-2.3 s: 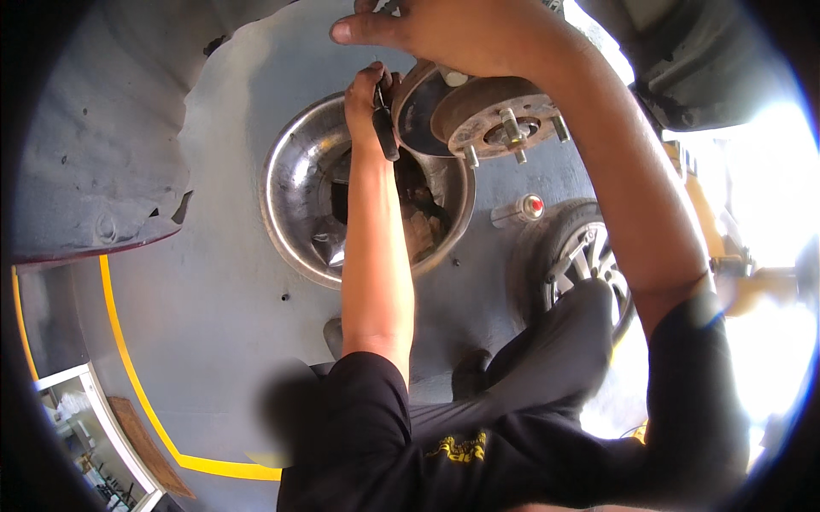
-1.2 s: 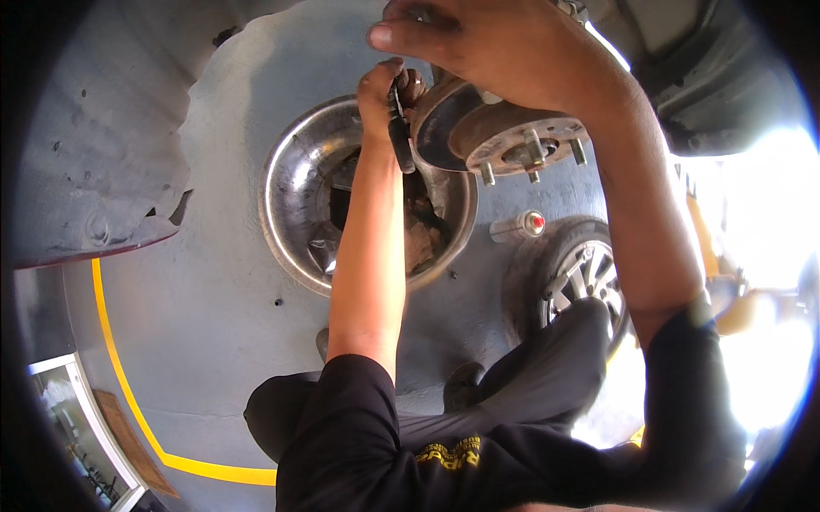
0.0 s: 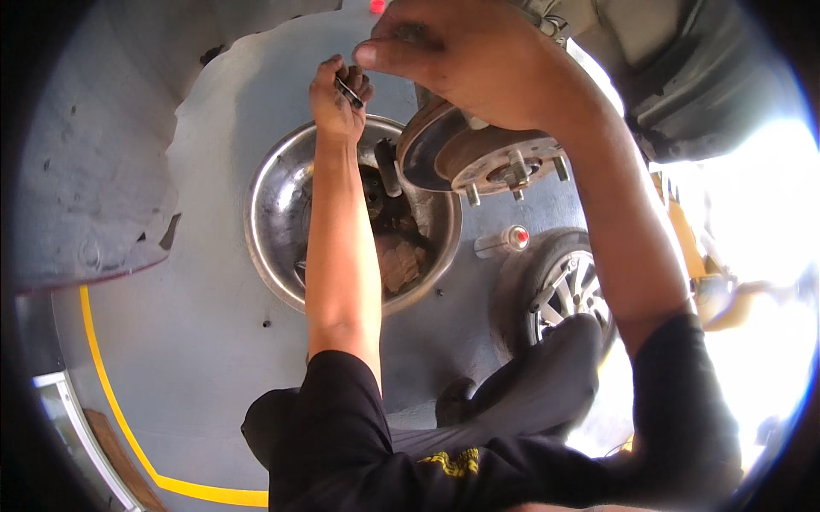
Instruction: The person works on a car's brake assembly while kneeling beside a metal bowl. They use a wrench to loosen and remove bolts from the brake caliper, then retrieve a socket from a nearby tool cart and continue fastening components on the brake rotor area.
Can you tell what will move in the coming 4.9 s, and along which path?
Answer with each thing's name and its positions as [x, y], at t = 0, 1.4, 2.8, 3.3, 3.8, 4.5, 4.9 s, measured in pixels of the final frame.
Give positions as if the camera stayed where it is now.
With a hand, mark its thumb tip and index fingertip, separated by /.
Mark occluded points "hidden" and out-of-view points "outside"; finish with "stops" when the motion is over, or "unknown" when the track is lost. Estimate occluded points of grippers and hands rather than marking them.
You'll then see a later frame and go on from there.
metal caliper slide pin: [347, 91] [281, 93] [290, 112] [292, 109] [288, 102] [274, 91] [277, 116]
left hand: [342, 54]/[345, 72] [190, 62]/[220, 59] [240, 99]/[256, 109] [244, 93]/[261, 123] [247, 84]/[264, 109] [196, 88]/[245, 89] [187, 98]/[248, 81]
right hand: [394, 58]/[394, 40] [369, 136]/[360, 120] [383, 99]/[352, 101] [349, 129]/[299, 93] [341, 169]/[288, 113] [315, 164]/[280, 101] [302, 67]/[300, 105]

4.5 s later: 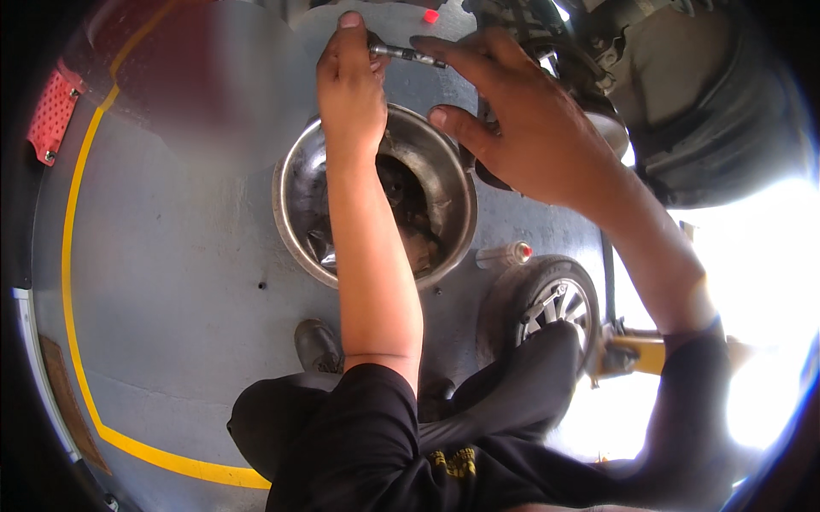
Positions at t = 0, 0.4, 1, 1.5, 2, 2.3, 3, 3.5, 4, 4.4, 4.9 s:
metal caliper slide pin: [407, 54] [424, 72] [430, 77] [422, 67] [428, 62] [431, 66] [435, 78] [434, 66] [450, 102] [453, 109] [455, 113]
left hand: [347, 17]/[375, 42] [360, 18]/[402, 35] [379, 26]/[399, 19] [382, 19]/[391, 24] [377, 17]/[387, 14] [388, 18]/outside [395, 32]/[402, 1] [402, 37]/[401, 20] [440, 70]/[440, 66] [450, 77]/[456, 76] [445, 82]/[461, 84]
right hand: [446, 119]/[435, 62] [487, 47]/[444, 72] [477, 100]/[469, 70] [480, 144]/[472, 78] [491, 107]/[461, 71] [537, 71]/[456, 89] [537, 68]/[451, 93] [576, 64]/[519, 82] [508, 19]/[496, 29] [516, 11]/[495, 22] [502, 22]/[495, 38]

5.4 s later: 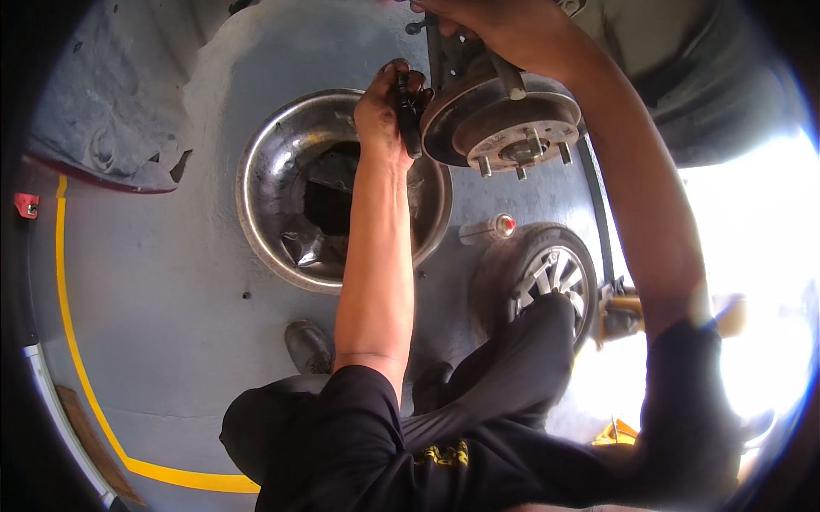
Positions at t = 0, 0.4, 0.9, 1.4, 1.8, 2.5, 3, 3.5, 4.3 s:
left hand: [390, 102]/[410, 64] [392, 70]/[408, 72] [390, 109]/[409, 74] [390, 73]/[411, 80] [391, 71]/[405, 74] [392, 65]/[392, 67] [403, 62]/[412, 79] [392, 69]/[403, 80] [427, 72]/[424, 53]
right hand: outside outside/[425, 6] outside/[418, 3] outside/[433, 4] [430, 21]/[423, 2] [440, 20]/[427, 4] [436, 22]/[411, 10] [430, 22]/[400, 4] [418, 22]/[437, 29]

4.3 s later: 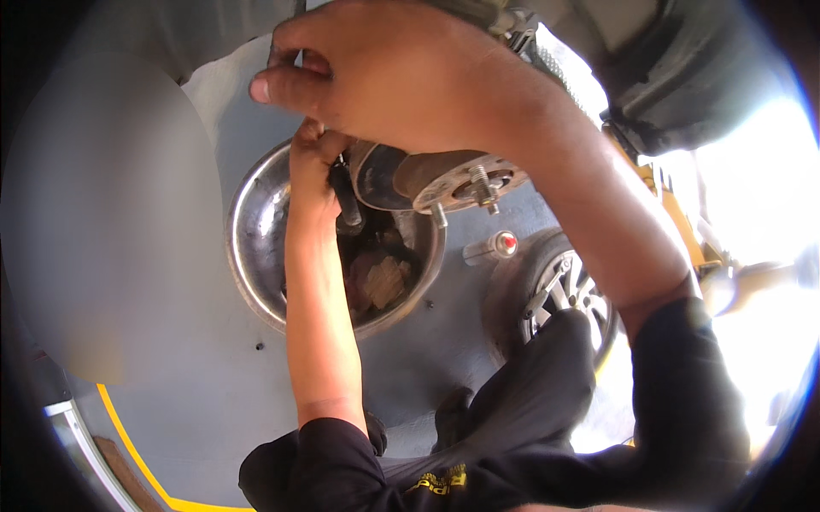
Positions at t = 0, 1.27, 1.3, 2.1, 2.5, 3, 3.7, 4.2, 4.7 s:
metal caliper slide pin: [336, 157] [308, 134] [312, 131] [335, 141] [344, 142] [341, 150] [340, 134] [329, 139] [342, 137]
left hand: [353, 119]/[352, 94] [309, 86]/[295, 93] [312, 83]/[300, 92] [327, 72]/[333, 115] [341, 78]/[342, 117] [339, 95]/[339, 129] [326, 71]/[330, 102] [322, 71]/[317, 112] [345, 73]/[342, 105]
right hand: [280, 93]/[325, 80] [269, 56]/[322, 66] [269, 57]/[322, 65] [262, 62]/[320, 65] [283, 116]/[309, 67] [284, 96]/[310, 56] [255, 56]/[346, 71] [252, 53]/[337, 72] [269, 59]/[323, 61]

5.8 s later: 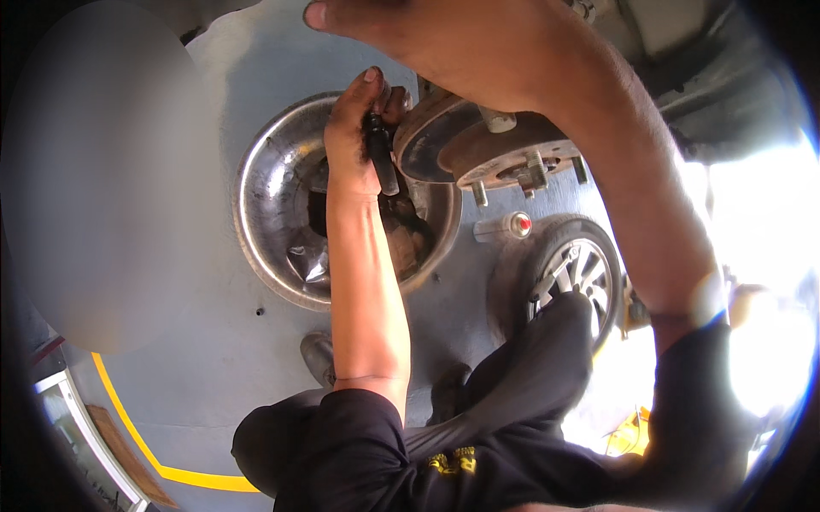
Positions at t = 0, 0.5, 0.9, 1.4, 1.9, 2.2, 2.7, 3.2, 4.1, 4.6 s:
metal caliper slide pin: [373, 119] [375, 119] [374, 118] [378, 116] [376, 120] [374, 121] [373, 119] [341, 60] [355, 97] [368, 97]
left hand: [365, 66]/[373, 103] [388, 61]/[392, 79] [394, 56]/[390, 28] [397, 73]/[406, 65] [389, 97]/[397, 101] [387, 99]/[391, 106] [385, 78]/[376, 64] [316, 28]/[315, 26] [358, 32]/[341, 58] [363, 35]/[355, 59]
right hand: [349, 23]/[374, 2] [344, 24]/[411, 16] outside/[426, 26] [349, 8]/outside [384, 26]/outside [367, 22]/outside [353, 25]/[382, 17] [343, 22]/[417, 23] [338, 11]/[396, 8] [330, 11]/[385, 6]

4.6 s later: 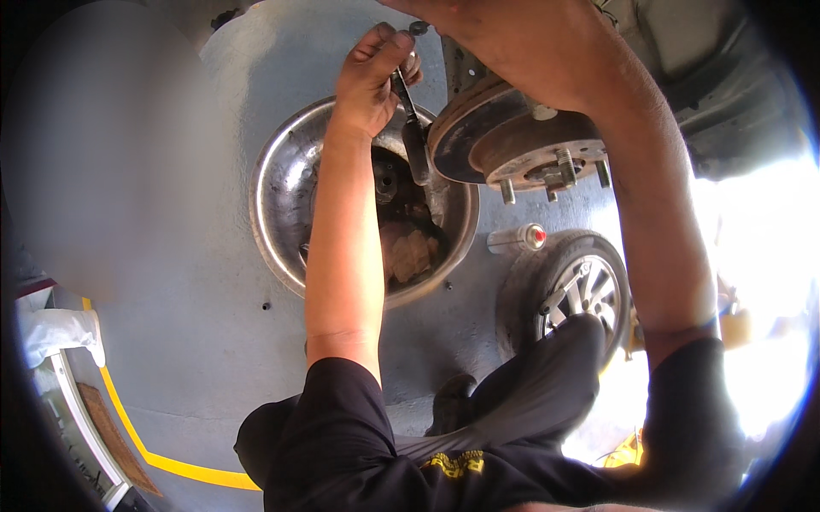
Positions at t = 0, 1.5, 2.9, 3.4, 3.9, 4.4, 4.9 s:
metal caliper slide pin: [402, 92] [412, 101] [405, 101] [409, 107] [404, 110] [413, 113] [403, 113]
left hand: [403, 32]/[392, 54] [397, 63]/[410, 85] [395, 31]/[400, 78] [411, 47]/[407, 85] [405, 61]/[407, 99] [421, 57]/[425, 78] [421, 74]/[438, 70]
right hand: outside/[436, 1] [409, 8]/outside outside/[462, 26] outside/[431, 2] [455, 17]/outside outside/[446, 1] [416, 11]/outside

